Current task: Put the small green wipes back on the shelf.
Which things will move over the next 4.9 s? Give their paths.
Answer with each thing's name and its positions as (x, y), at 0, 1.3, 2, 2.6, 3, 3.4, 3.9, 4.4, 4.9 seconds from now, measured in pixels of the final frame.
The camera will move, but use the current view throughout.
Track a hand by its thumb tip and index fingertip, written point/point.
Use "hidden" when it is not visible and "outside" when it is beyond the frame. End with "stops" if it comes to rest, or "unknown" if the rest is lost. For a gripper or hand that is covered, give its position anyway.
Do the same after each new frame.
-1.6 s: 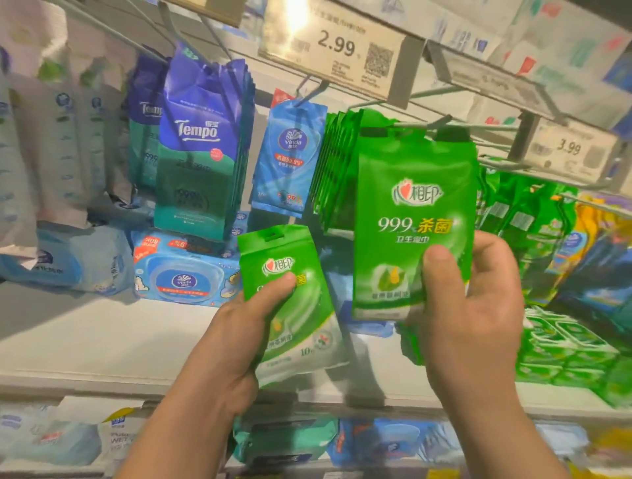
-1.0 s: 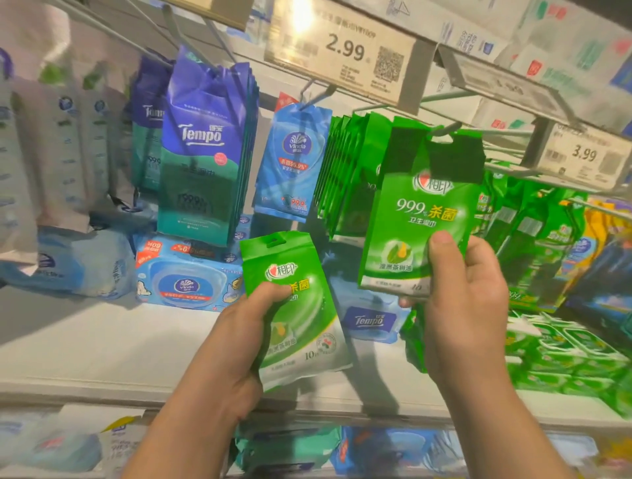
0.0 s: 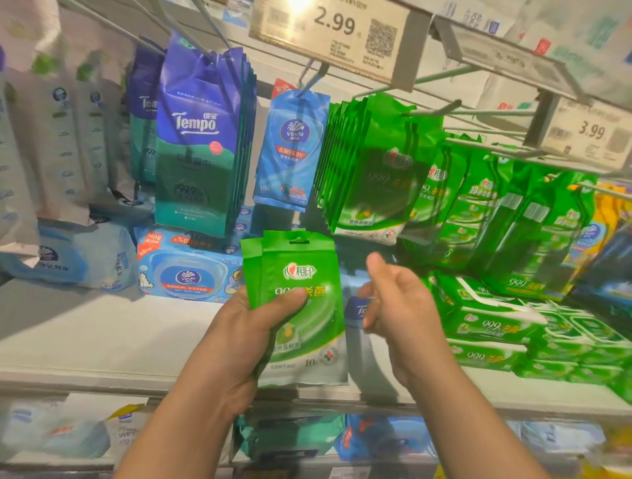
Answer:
small green wipes pack: (302, 310) (422, 196) (394, 179) hidden hidden hidden hidden hidden hidden
small green wipes pack: (253, 272) (292, 292) (302, 280) (444, 197) (430, 187) (406, 184) (406, 188) (406, 188) hidden
left hand: (306, 299)/(307, 280) (301, 292)/(301, 272) (312, 285)/(313, 260) (429, 238)/(385, 243) (411, 218)/(370, 244) (362, 254)/(348, 269) (311, 404)/(272, 326) outside unknown
right hand: (368, 256)/(362, 278) (446, 202)/(439, 223) (406, 230)/(396, 254) (440, 252)/(416, 257) (431, 221)/(403, 243) (396, 251)/(383, 278) (335, 389)/(362, 360) outside unknown

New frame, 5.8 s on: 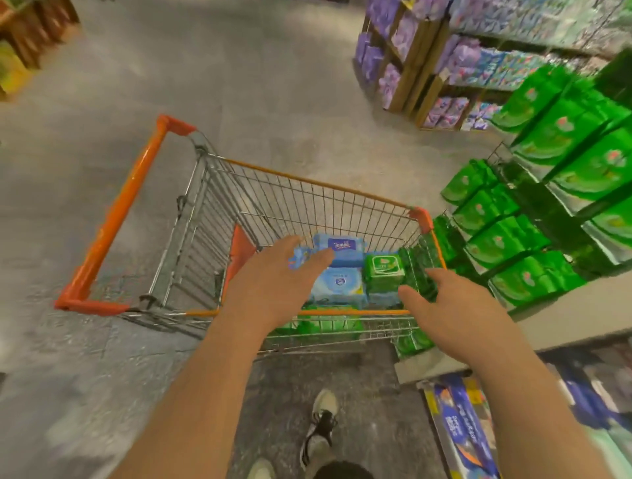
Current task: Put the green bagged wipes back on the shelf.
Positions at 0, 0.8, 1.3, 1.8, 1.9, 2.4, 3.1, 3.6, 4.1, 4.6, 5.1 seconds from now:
tall green bag of mini wipes: (331, 324) (331, 324) (331, 324) (332, 322) (331, 323) (329, 323) (330, 312) (336, 272) (355, 192) (476, 176) outside
left hand: (331, 246)/(303, 232) (350, 229)/(334, 239) (337, 289)/(340, 294) (325, 301)/(334, 308) (323, 304)/(332, 312) (319, 300)/(330, 302) (334, 294)/(342, 301) (340, 258)/(344, 260) (360, 176)/(366, 184) (494, 154)/(499, 166) outside
right hand: (400, 286)/(424, 278) (383, 252)/(393, 262) (353, 304)/(365, 315) (336, 305)/(341, 312) (333, 304)/(336, 313) (330, 310)/(334, 315) (334, 295)/(334, 309) (343, 242)/(331, 266) (354, 182)/(348, 185) (489, 148)/(469, 175) outside

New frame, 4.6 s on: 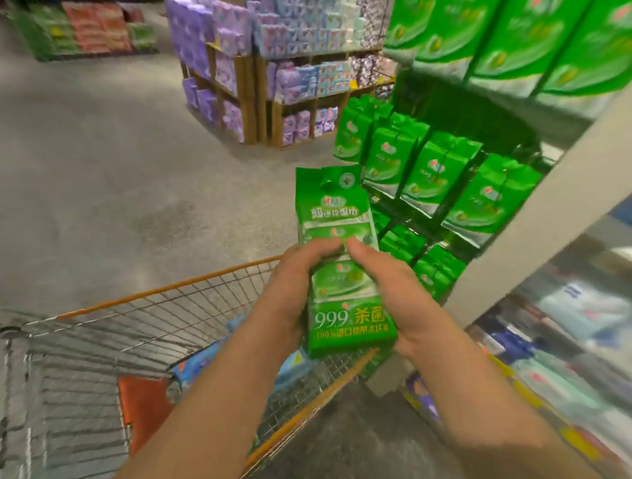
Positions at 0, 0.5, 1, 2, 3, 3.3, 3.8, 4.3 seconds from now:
tall green bag of mini wipes: (342, 262) outside hidden hidden hidden hidden hidden outside
left hand: (346, 249)/(357, 246) outside unknown
right hand: (339, 239)/(337, 246) outside unknown

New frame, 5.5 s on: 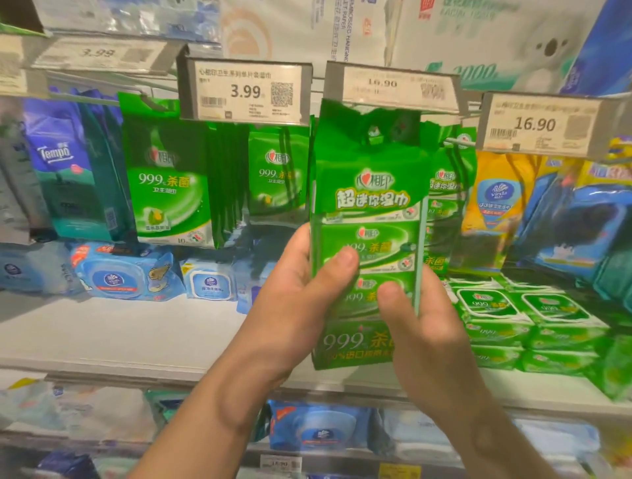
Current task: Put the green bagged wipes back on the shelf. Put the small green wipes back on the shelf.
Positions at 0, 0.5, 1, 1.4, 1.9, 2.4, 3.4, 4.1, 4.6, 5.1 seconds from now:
tall green bag of mini wipes: (367, 237) (370, 230) (355, 219) (352, 205) (357, 207) (355, 196) hidden hidden hidden hidden
left hand: (352, 259)/(358, 228) (362, 222)/(367, 209) (334, 250)/(320, 223) (339, 225)/(323, 231) (345, 241)/(327, 234) (324, 321)/(288, 286) unknown
right hand: (381, 286)/(369, 266) (388, 249)/(369, 239) (364, 260)/(360, 251) (361, 230)/(369, 241) (368, 239)/(376, 236) (367, 311)/(383, 289) outside unknown

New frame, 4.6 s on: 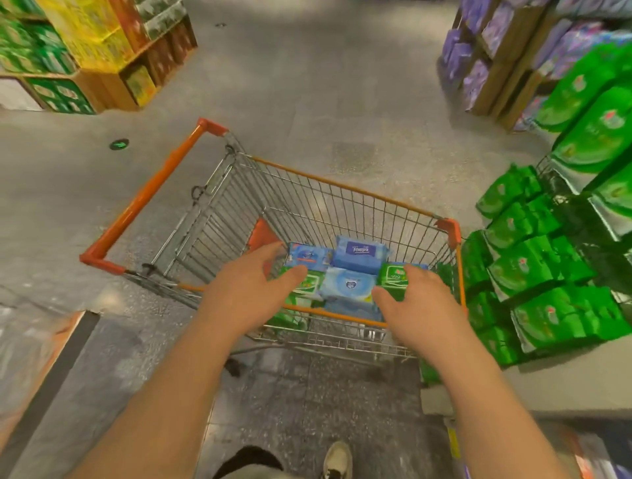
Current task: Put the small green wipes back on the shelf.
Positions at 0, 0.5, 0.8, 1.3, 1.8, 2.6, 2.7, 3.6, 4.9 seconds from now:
small green wipes pack: (288, 315) (288, 315) (288, 315) (288, 315) (285, 311) (283, 312) (283, 311) (290, 226) (606, 326)
left hand: (306, 262)/(285, 238) (279, 215)/(267, 213) (280, 214)/(272, 217) (287, 271)/(283, 282) (280, 299)/(292, 303) (281, 290)/(293, 311) (282, 290)/(295, 306) (296, 212)/(304, 219) outside
right hand: (374, 285)/(398, 269) (325, 236)/(340, 236) (314, 232)/(334, 227) (302, 277)/(308, 288) (290, 296)/(302, 308) (283, 295)/(292, 306) (285, 297)/(295, 307) (299, 219)/(296, 229) outside/(609, 286)

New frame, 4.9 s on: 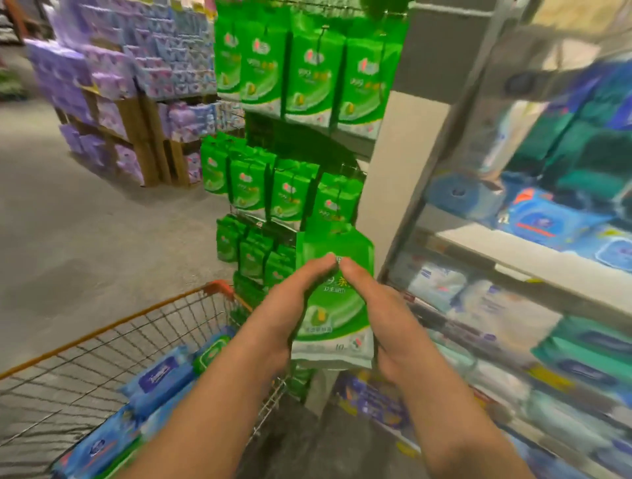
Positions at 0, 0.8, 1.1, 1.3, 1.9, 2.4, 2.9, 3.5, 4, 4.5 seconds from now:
small green wipes pack: (334, 294) outside outside outside outside outside outside outside outside outside
left hand: (342, 265)/(366, 279) outside outside outside outside outside outside outside outside outside
right hand: (332, 269)/(319, 274) outside outside outside outside outside outside outside outside outside

